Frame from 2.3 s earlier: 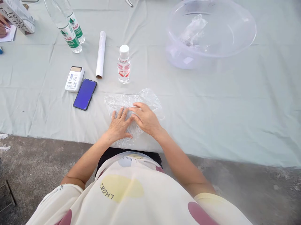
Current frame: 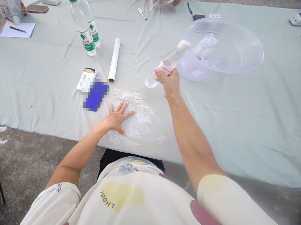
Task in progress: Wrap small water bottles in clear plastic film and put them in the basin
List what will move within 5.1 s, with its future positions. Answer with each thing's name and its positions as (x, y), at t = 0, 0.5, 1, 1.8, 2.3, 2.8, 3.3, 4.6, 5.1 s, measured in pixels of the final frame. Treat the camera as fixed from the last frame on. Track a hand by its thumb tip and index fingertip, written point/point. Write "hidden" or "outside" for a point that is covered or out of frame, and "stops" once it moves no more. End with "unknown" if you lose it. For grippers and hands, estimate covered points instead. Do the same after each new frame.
small water bottle with red label: (167, 65) (134, 127) (131, 115) (122, 114) (120, 115) (119, 115) (133, 103) (137, 107) (139, 107)
clear plastic film sheet: (135, 117) (141, 114) (140, 117) (142, 116) (141, 117) (141, 118) (150, 116) (149, 121) (149, 117)
left hand: (124, 135)/(134, 112) (128, 134)/(134, 112) (125, 134)/(130, 108) (113, 128)/(114, 129) (112, 130)/(113, 132) (122, 130)/(114, 121) (124, 110)/(121, 105) (133, 119)/(131, 115) (138, 123)/(138, 119)
right hand: (165, 63)/(163, 64) (138, 121)/(124, 121) (130, 109)/(126, 113) (117, 113)/(126, 109) (115, 117)/(125, 104) (149, 97)/(149, 96) (175, 101)/(175, 101) (139, 88)/(133, 92) (158, 99)/(149, 101)

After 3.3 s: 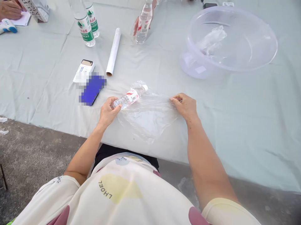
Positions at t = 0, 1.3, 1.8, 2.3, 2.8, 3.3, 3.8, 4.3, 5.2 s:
small water bottle with red label: (129, 98) (133, 103) (135, 103) (142, 104) (142, 105) (141, 106) (142, 104) (158, 106) (179, 119)
clear plastic film sheet: (147, 112) (146, 117) (146, 114) (150, 113) (151, 114) (150, 111) (154, 106) (161, 109) (179, 117)
left hand: (119, 106)/(118, 100) (129, 115)/(127, 110) (134, 119)/(134, 115) (141, 128)/(148, 125) (142, 128)/(148, 126) (135, 125)/(128, 120) (134, 122)/(133, 120) (151, 125)/(154, 129) (171, 137)/(169, 122)
right hand: (173, 98)/(174, 98) (137, 84)/(130, 87) (156, 95)/(147, 97) (156, 87)/(152, 88) (151, 89)/(152, 86) (157, 90)/(152, 89) (142, 98)/(144, 92) (181, 108)/(178, 102) (196, 102)/(196, 91)

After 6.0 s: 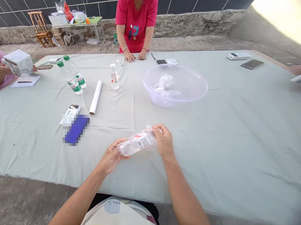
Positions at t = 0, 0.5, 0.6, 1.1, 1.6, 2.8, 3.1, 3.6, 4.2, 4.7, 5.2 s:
small water bottle with red label: (138, 142) (123, 132) (120, 128) (127, 86) (127, 85) (127, 85) (127, 85) (127, 85) hidden hidden hidden
clear plastic film sheet: (138, 142) (123, 132) (120, 128) (127, 86) stops
clear plastic film sheet: (167, 92) hidden hidden hidden hidden hidden (163, 90) (172, 96) (128, 145) (129, 143) (133, 143)
left hand: (124, 148)/(126, 140) (117, 126)/(119, 128) (111, 125)/(115, 125) (112, 128)/(118, 126) (115, 128)/(119, 127) (116, 129)/(118, 126) (116, 129)/(119, 126) (117, 130)/(120, 127) (128, 147)/(123, 149) (112, 139)/(110, 145) (109, 141)/(106, 142)
right hand: (154, 124)/(155, 131) (116, 125)/(115, 111) (117, 120)/(111, 107) (131, 74)/(128, 72) (122, 67)/(124, 63) (118, 81)/(120, 84) (161, 91)/(159, 88) (174, 85)/(171, 92) (126, 148)/(128, 150) (144, 147)/(148, 151) (152, 145)/(155, 150)

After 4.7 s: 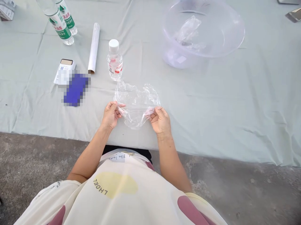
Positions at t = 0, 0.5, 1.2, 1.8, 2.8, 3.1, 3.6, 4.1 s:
clear plastic film sheet: (136, 105) (140, 105) (139, 104) (140, 106) (143, 105) (144, 105) (141, 105) (137, 107)
left hand: (119, 100)/(116, 106) (114, 103)/(112, 104) (132, 115)/(133, 103) (135, 120)/(133, 103) (109, 120)/(109, 121) (123, 108)/(131, 105) (129, 107)/(128, 97) (130, 108)/(125, 95)
right hand: (154, 106)/(156, 111) (161, 105)/(163, 110) (160, 106)/(160, 105) (165, 103)/(163, 98) (130, 109)/(132, 101) (130, 109)/(132, 101) (151, 102)/(150, 95) (146, 81)/(154, 67)

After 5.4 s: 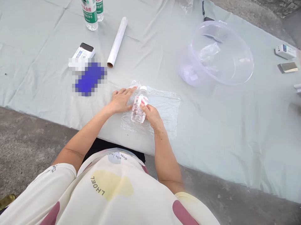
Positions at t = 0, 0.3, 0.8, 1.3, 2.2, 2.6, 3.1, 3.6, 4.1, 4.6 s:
small water bottle with red label: (140, 105) (138, 104) (136, 107) (138, 107) (148, 105) (156, 111) (163, 115) (176, 118) (177, 119) (160, 115)
clear plastic film sheet: (151, 111) (152, 112) (154, 112) (155, 117) (161, 115) (164, 115) (172, 114) (178, 119) (177, 119) (161, 115)
left hand: (131, 106)/(136, 88) (122, 105)/(121, 105) (123, 116)/(124, 117) (128, 117)/(127, 119) (148, 123)/(146, 128) (160, 135)/(161, 139) unknown
right hand: (140, 103)/(141, 111) (131, 104)/(140, 112) (135, 88)/(127, 89) unknown

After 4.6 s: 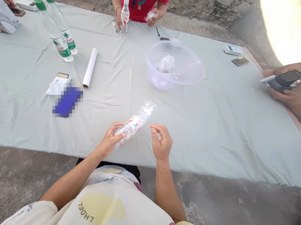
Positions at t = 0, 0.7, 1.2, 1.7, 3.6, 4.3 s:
small water bottle with red label: (135, 123) (133, 126) (129, 98) (128, 65) (131, 57) hidden
clear plastic film sheet: (151, 16) (151, 16) (151, 16) (151, 16) (173, 72) (144, 111)
clear plastic film sheet: (135, 123) (133, 127) (130, 99) (128, 65) (131, 57) hidden
left hand: (128, 134)/(125, 126) (111, 115)/(119, 124) (115, 105)/(131, 105) (128, 109)/(134, 112) (131, 111)/(135, 113) (139, 124)/(138, 125)
right hand: (151, 130)/(146, 128) (147, 119)/(148, 117) (132, 80)/(135, 81) (125, 46)/(127, 45) (177, 63)/(177, 64) (156, 116)/(158, 116)

